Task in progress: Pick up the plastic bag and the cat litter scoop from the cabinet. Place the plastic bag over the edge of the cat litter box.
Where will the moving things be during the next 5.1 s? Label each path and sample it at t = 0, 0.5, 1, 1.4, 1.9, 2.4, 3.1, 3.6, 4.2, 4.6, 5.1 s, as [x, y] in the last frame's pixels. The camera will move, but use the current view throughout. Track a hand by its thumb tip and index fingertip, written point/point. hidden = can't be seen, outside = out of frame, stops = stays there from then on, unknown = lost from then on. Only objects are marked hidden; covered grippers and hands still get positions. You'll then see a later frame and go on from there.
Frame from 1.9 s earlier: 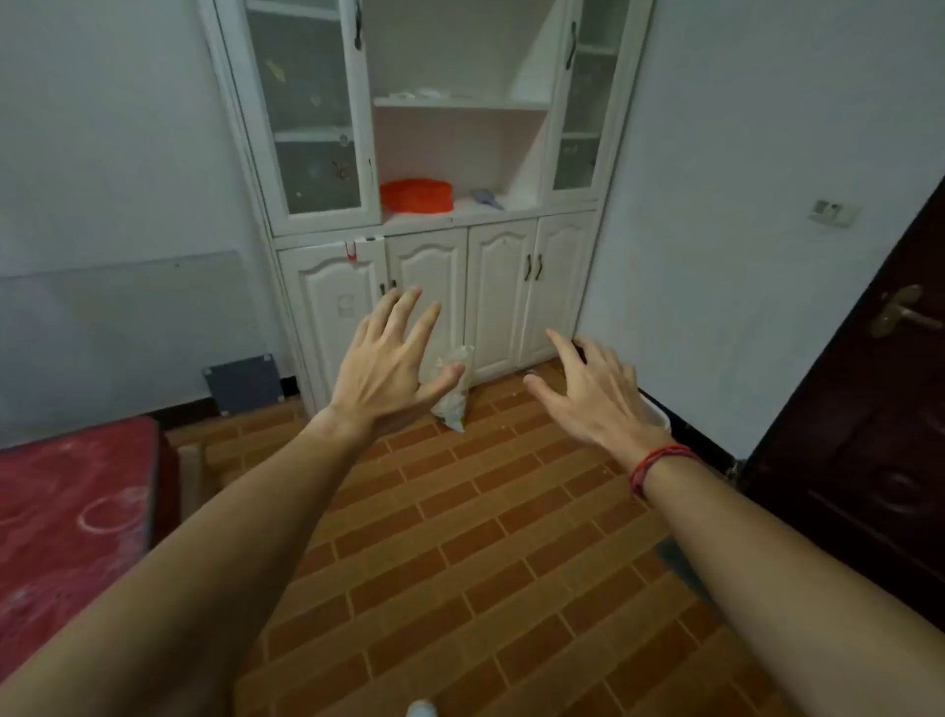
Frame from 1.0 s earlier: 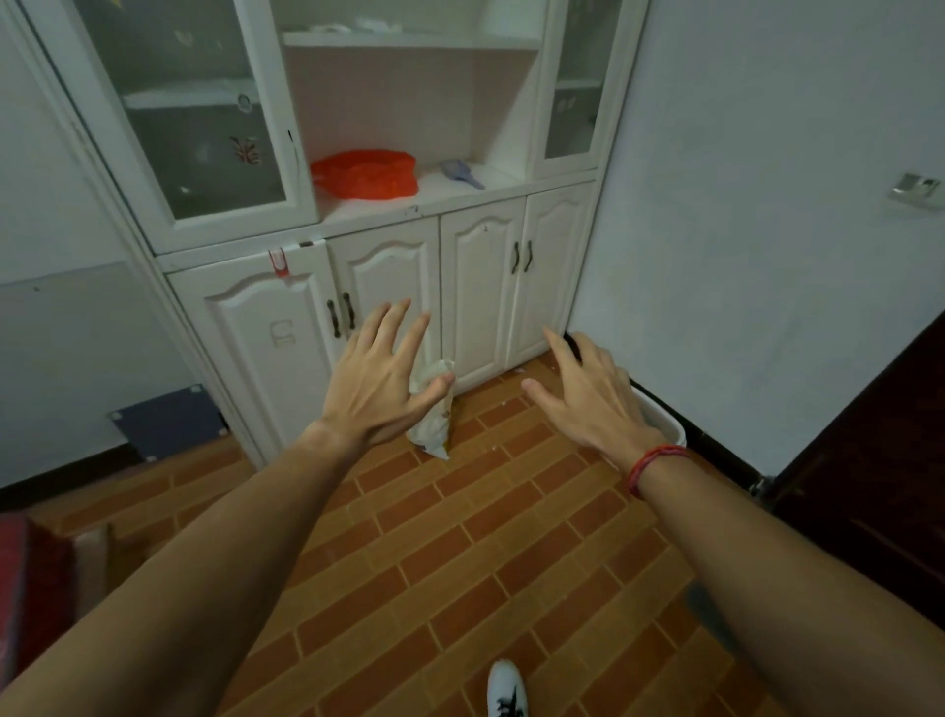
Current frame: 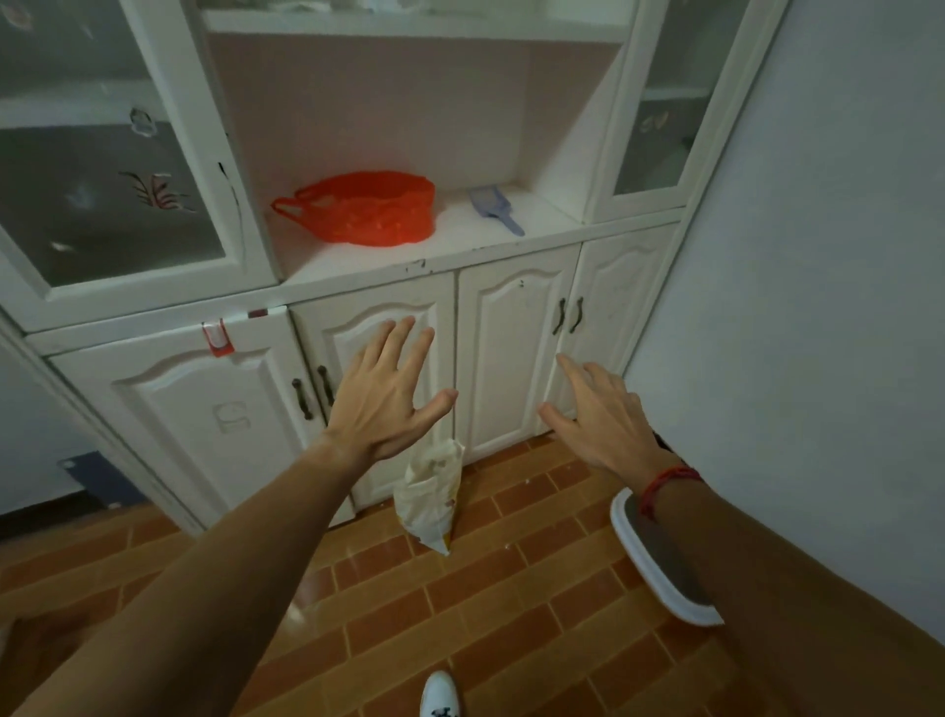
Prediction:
red plastic bag: [365, 208] [365, 208] [365, 208] [365, 208] [365, 208] [372, 211] [378, 206] [417, 200] [510, 227] [590, 285] [648, 330]
lavender slotted litter scoop: [495, 207] [495, 207] [495, 207] [495, 207] [495, 207] [494, 206] [490, 193] [529, 189] [630, 239] [738, 314] [816, 380]
left hand: [452, 388]/[423, 332] [443, 280]/[423, 249] [449, 226]/[429, 206] [429, 206]/[405, 186] [423, 198]/[393, 178] [424, 223]/[393, 193] [408, 186]/[402, 190] [442, 191]/[439, 188] [533, 226]/[523, 227] [612, 284]/[603, 283] [679, 331]/[667, 333]
right hand: [544, 400]/[562, 352] [507, 303]/[523, 274] [501, 237]/[511, 217] [476, 211]/[482, 193] [483, 203]/[494, 187] [501, 215]/[515, 218] [511, 194]/[517, 199] [550, 195]/[555, 201] [646, 256]/[650, 269] [753, 345]/[761, 359] [837, 414]/[843, 433]

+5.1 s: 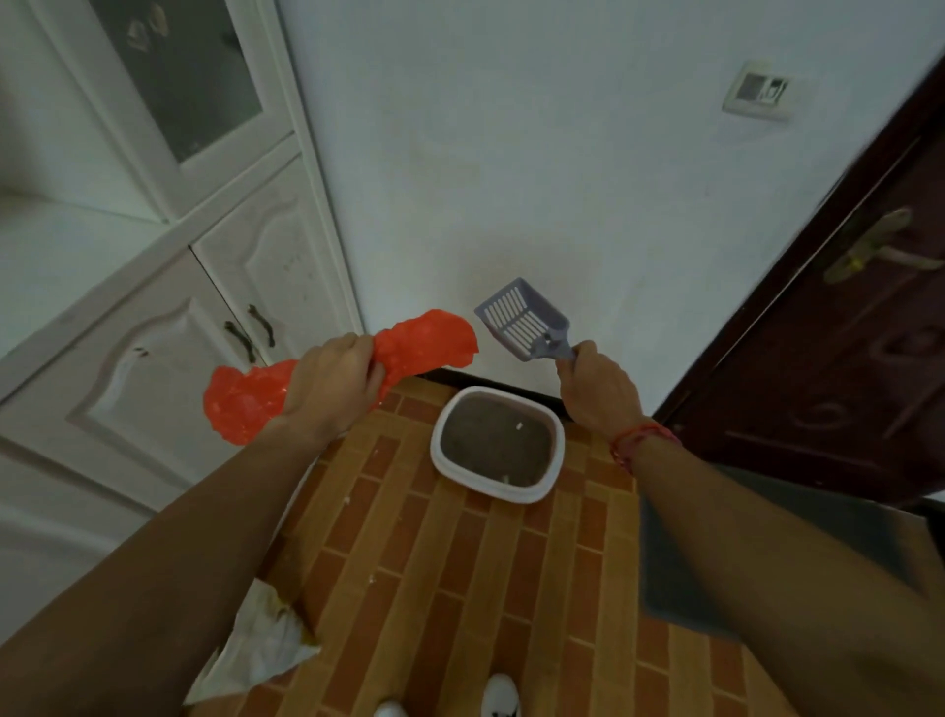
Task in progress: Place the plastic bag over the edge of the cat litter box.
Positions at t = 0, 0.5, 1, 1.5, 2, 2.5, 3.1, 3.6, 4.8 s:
red plastic bag: [340, 370] [358, 360] [362, 364] [397, 412] [406, 435] [416, 439] [410, 439] [416, 455] [407, 445]
lavender slotted litter scoop: [529, 325] [508, 322] [476, 328] [466, 388] [455, 403] [459, 401] [440, 393] [426, 425] [456, 408]
left hand: [374, 359]/[362, 368] [381, 354]/[372, 361] [379, 362]/[372, 372] [404, 417]/[399, 423] [409, 438]/[404, 442] [413, 448]/[410, 443] [391, 465]/[387, 444] [414, 440]/[418, 448] [364, 470]/[372, 461]
right hand: [563, 356]/[576, 368] [538, 347]/[550, 361] [490, 353]/[502, 360] [478, 408]/[484, 405] [467, 421]/[469, 421] [450, 413]/[452, 421] [425, 427]/[434, 425] [424, 467]/[427, 456] [444, 429]/[449, 433]

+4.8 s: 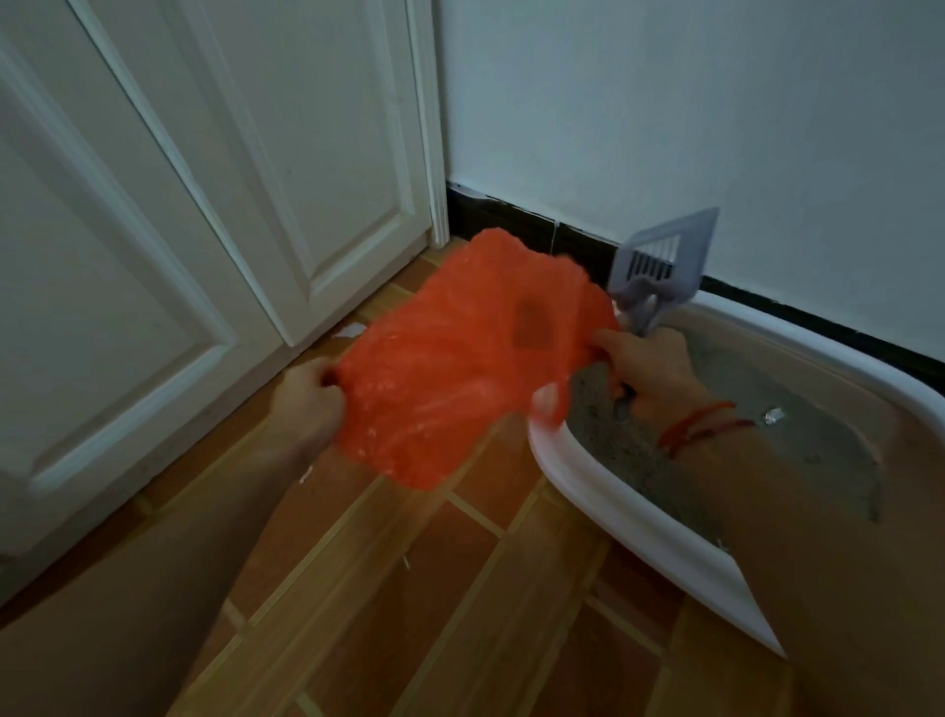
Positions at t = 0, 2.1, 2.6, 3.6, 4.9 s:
red plastic bag: [465, 355] [481, 387] [475, 417] [470, 404] [483, 413]
lavender slotted litter scoop: [657, 273] [557, 232] [597, 252] [614, 282] [584, 233]
left hand: [327, 398]/[357, 380] [479, 415]/[454, 388] [366, 334]/[373, 345] [490, 490]/[497, 428] [468, 412]/[445, 375]
right hand: [591, 341]/[609, 351] [535, 272]/[554, 293] [599, 326]/[609, 323] [588, 348]/[599, 351] [582, 284]/[580, 296]

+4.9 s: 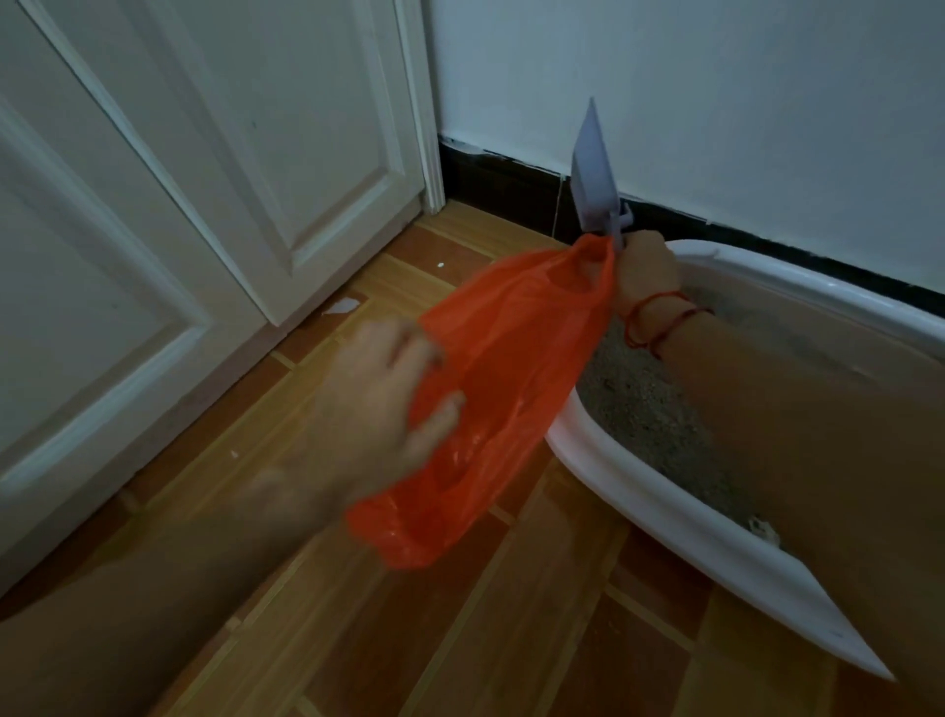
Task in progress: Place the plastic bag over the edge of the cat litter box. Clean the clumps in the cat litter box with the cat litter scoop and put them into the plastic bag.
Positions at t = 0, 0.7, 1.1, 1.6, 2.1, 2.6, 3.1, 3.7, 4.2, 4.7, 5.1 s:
red plastic bag: [487, 392] [487, 420] [498, 429] [472, 408] [448, 388] [457, 383] [448, 372] [476, 383] [490, 375] [478, 374] [477, 374]
lavender slotted litter scoop: [596, 180] [588, 220] [675, 229] [690, 299] [703, 359] [701, 342] [673, 337] [685, 377] [629, 392] [672, 364] [679, 370]
left hand: [468, 394]/[441, 352] [421, 323]/[396, 329] [407, 342]/[420, 361] unknown
right hand: [595, 242]/[593, 256] [575, 300]/[599, 271] [691, 292]/[688, 300] unknown

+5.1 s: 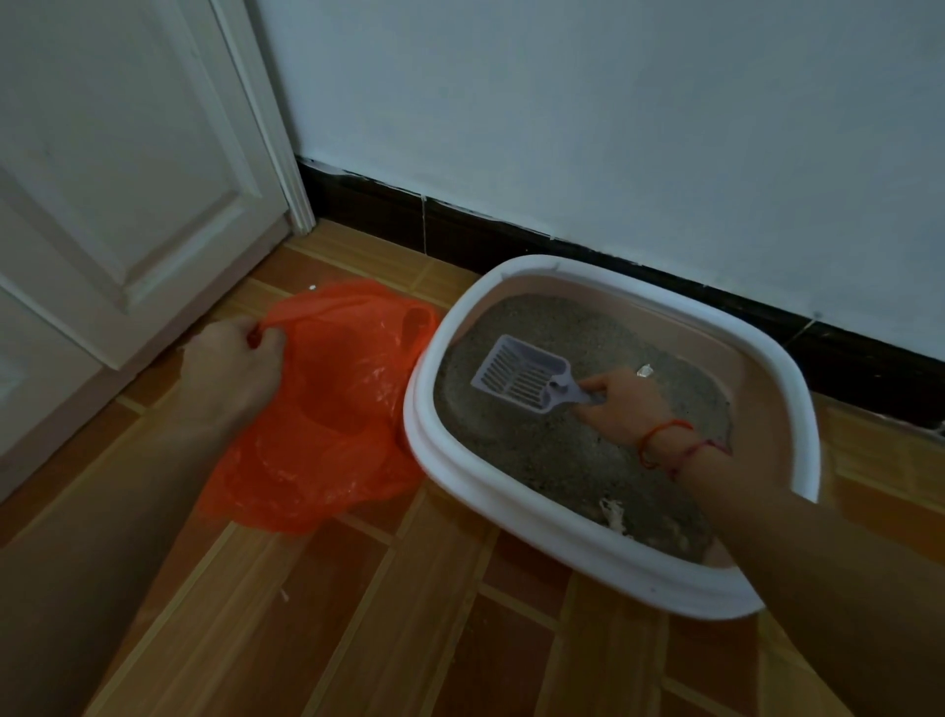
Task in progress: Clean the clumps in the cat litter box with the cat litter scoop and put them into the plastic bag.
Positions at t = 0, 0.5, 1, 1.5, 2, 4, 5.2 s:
red plastic bag: [328, 404] [322, 409] [329, 412] [324, 423] [295, 425] [349, 414] [343, 414]
lavender slotted litter scoop: [529, 375] [532, 377] [485, 367] [369, 365] [305, 388] [576, 470] [539, 376]
left hand: [274, 320]/[281, 357] [264, 328]/[268, 364] [268, 332]/[274, 367] [276, 330]/[277, 366] [233, 326]/[254, 355] [318, 341]/[307, 374] [299, 335]/[303, 363]
right hand: [576, 398]/[572, 396] [582, 399]/[573, 393] [538, 390]/[525, 376] [424, 376]/[422, 361] [352, 365]/[343, 366] [603, 468]/[625, 455] [571, 408]/[576, 408]

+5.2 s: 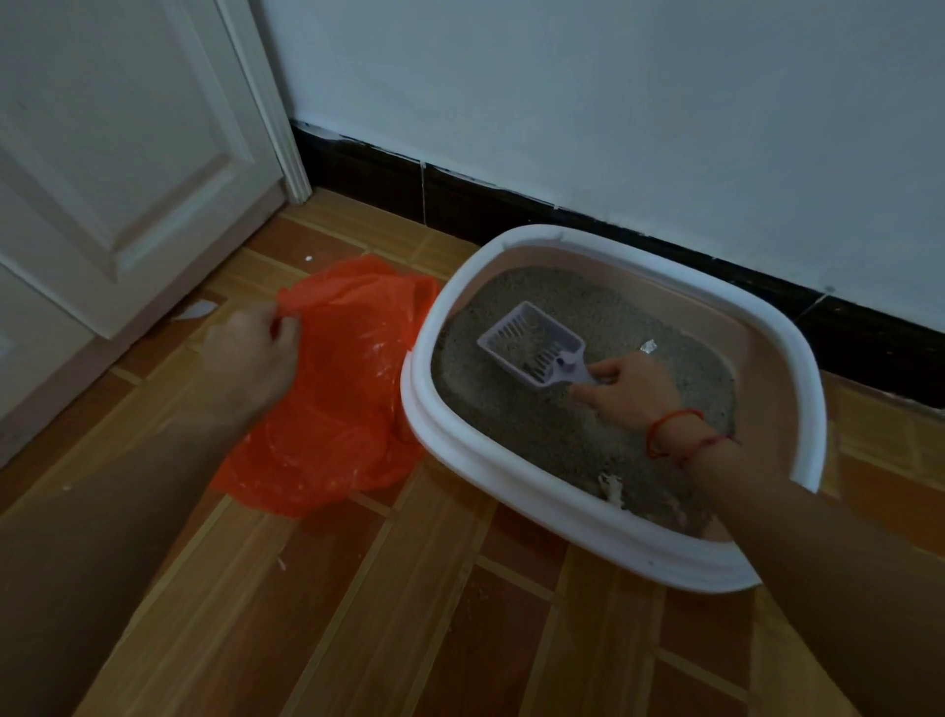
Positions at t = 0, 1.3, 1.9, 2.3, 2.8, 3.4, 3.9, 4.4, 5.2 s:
red plastic bag: [337, 384] [330, 388] [298, 395] [291, 395] [303, 390] [341, 387] [347, 388] [349, 387] [339, 387]
lavender slotted litter scoop: [539, 349] [468, 350] [339, 342] [317, 347] [364, 346] [581, 324] [615, 339] [566, 333] [570, 317]
left hand: [291, 302]/[295, 332] [275, 305]/[276, 337] [257, 299]/[266, 325] [234, 300]/[250, 320] [254, 292]/[265, 330] [309, 309]/[310, 341] [323, 307]/[325, 342] [323, 312]/[325, 345] [308, 303]/[313, 331]
right hand: [572, 382]/[576, 382] [522, 377]/[519, 361] [384, 341]/[392, 338] [363, 327]/[365, 339] [414, 358]/[422, 340] [621, 320]/[630, 327] [661, 324]/[671, 335] [588, 340]/[602, 350] [599, 346]/[605, 339]

